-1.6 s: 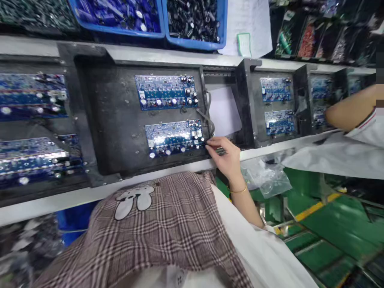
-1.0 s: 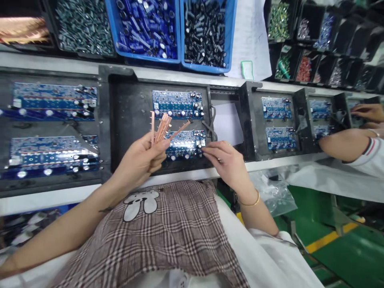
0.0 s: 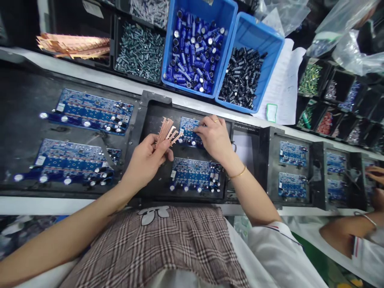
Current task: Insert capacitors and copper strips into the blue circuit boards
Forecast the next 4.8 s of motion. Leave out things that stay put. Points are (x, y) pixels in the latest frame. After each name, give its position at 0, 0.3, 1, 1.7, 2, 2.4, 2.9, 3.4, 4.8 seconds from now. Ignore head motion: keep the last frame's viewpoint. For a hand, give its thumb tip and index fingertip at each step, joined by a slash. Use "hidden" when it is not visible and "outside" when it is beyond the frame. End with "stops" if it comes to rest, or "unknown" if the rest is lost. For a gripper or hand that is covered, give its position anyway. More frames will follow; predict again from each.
black tray with two blue circuit boards: (183, 150) (183, 150) (183, 150) (183, 150) (183, 150) (183, 150) (183, 150) (183, 150) (112, 140)
bunch of copper strips: (167, 134) (180, 137) (169, 133) (174, 149) (173, 154) (168, 156) (168, 158) (139, 148) outside
copper strip: hidden (197, 151) (197, 139) (198, 140) (198, 140) (198, 140) (198, 140) (198, 140) hidden
copper strip: hidden hidden hidden (191, 170) (191, 171) (189, 169) (191, 172) (193, 181) hidden
left hand: (172, 141)/(168, 145) (181, 146)/(176, 143) (171, 140)/(167, 152) (175, 161)/(178, 160) (172, 162)/(168, 168) (167, 170)/(160, 166) (167, 171)/(159, 165) (143, 160)/(140, 154) outside
right hand: (195, 132)/(191, 133) (190, 154)/(184, 154) (212, 140)/(202, 141) (203, 172)/(192, 172) (205, 173)/(196, 173) (205, 172)/(196, 174) (203, 175)/(194, 175) (209, 185)/(199, 182) (163, 177)/(181, 144)

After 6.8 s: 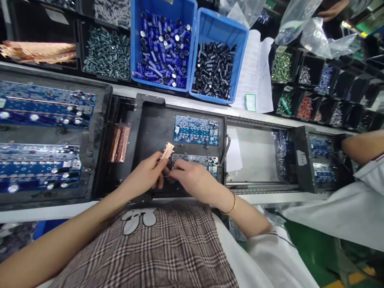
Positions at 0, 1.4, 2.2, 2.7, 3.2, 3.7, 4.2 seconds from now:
bunch of copper strips: (166, 154) (141, 126) (147, 147) (147, 154) (47, 45) hidden hidden
copper strip: (170, 170) (175, 134) (178, 135) stops
copper strip: hidden hidden (168, 167) (174, 166) (155, 197) (171, 165) (170, 169)
left hand: (171, 159)/(166, 165) (140, 135)/(141, 140) (152, 154)/(152, 159) (148, 163)/(147, 165) (39, 24)/(8, 19) unknown
right hand: (179, 175)/(173, 179) (189, 134)/(179, 136) (180, 167)/(168, 168) (181, 170)/(172, 166) (170, 186)/(169, 187) (185, 174)/(172, 169) (170, 181)/(164, 177)

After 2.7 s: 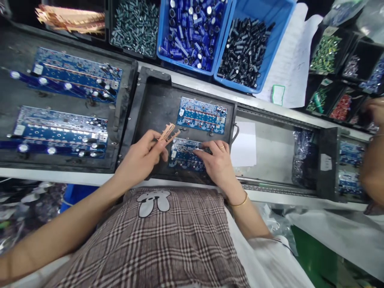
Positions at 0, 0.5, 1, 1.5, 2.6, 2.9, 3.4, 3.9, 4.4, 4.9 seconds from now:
bunch of copper strips: (168, 134) (80, 5) hidden hidden hidden hidden hidden hidden hidden hidden
copper strip: (190, 151) (177, 176) (188, 150) (185, 154) (191, 153) stops
left hand: (168, 143)/(166, 145) outside unknown
right hand: (198, 156)/(189, 150) (195, 167)/(194, 167) (203, 160)/(191, 153) (186, 165)/(180, 161) (227, 113)/(226, 116) (227, 113)/(226, 115) (219, 113)/(219, 107) (243, 140)/(238, 134) (225, 155)/(221, 153) (224, 153)/(221, 155)

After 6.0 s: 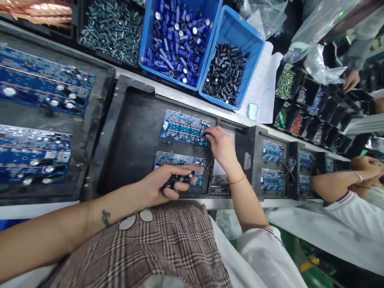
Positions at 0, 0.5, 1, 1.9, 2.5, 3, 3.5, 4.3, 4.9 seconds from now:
handful of black capacitors: (180, 181) (188, 164) (188, 166) (191, 167) (189, 163) (189, 171) (187, 166) (174, 210) (175, 209)
left hand: (191, 175)/(200, 169) (200, 149)/(200, 152) (197, 153)/(202, 154) (201, 155)/(207, 160) (198, 150)/(196, 152) (198, 159)/(202, 162) (198, 153)/(194, 158) (192, 197)/(198, 196) (192, 195)/(195, 196)
right hand: (208, 135)/(201, 133) (204, 140)/(200, 133) (206, 144)/(201, 141) (211, 137)/(208, 137) (206, 147)/(206, 138) (211, 143)/(211, 142) (207, 146)/(206, 144) (203, 178)/(197, 172) (197, 193)/(194, 184)

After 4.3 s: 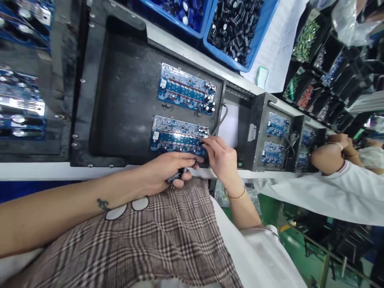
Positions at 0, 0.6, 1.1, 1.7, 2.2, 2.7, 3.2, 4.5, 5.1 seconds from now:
handful of black capacitors: (177, 174) (178, 173) (178, 176) (181, 171) (183, 173) (184, 170) (247, 1) hidden hidden
handful of blue capacitors: hidden hidden hidden hidden hidden hidden hidden outside (161, 145)
left hand: (196, 162)/(202, 161) (196, 160)/(199, 160) (197, 168)/(200, 174) (198, 160)/(194, 169) (198, 164)/(194, 168) (195, 155)/(194, 168) outside/(252, 1) outside/(188, 8) (176, 135)/(181, 137)
right hand: (206, 145)/(200, 140) (201, 158)/(197, 149) (201, 155)/(197, 151) (203, 172)/(192, 162) (209, 149)/(207, 145) (210, 153)/(205, 144) (244, 146)/(248, 139) (213, 158)/(210, 157) (210, 160)/(204, 158)

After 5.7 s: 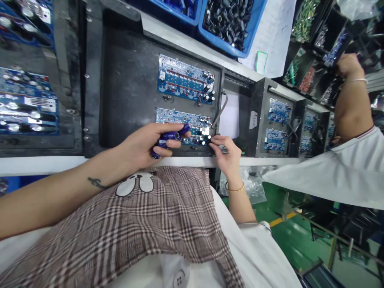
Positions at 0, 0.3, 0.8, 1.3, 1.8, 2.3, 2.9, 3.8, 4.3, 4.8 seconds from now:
handful of blue capacitors: (170, 138) (170, 144) (173, 145) (160, 124) (156, 120) (154, 125) (145, 123) (144, 122) (143, 121) (142, 120)
blue capacitor: hidden hidden (190, 132) (193, 92) (190, 92) hidden hidden hidden hidden hidden
left hand: (182, 129)/(186, 128) (185, 132)/(186, 132) (190, 123)/(191, 134) (170, 109)/(179, 109) (169, 101)/(176, 101) (161, 107)/(172, 107) (156, 100)/(159, 104) (149, 103)/(158, 105) (145, 101)/(154, 104) (142, 98)/(151, 107)
right hand: (214, 144)/(211, 144) (212, 148)/(205, 147) (199, 138)/(190, 123) (190, 89)/(190, 90) (189, 91)/(188, 91) (177, 87)/(174, 86) (178, 86)/(173, 86) (161, 81)/(157, 84) stops

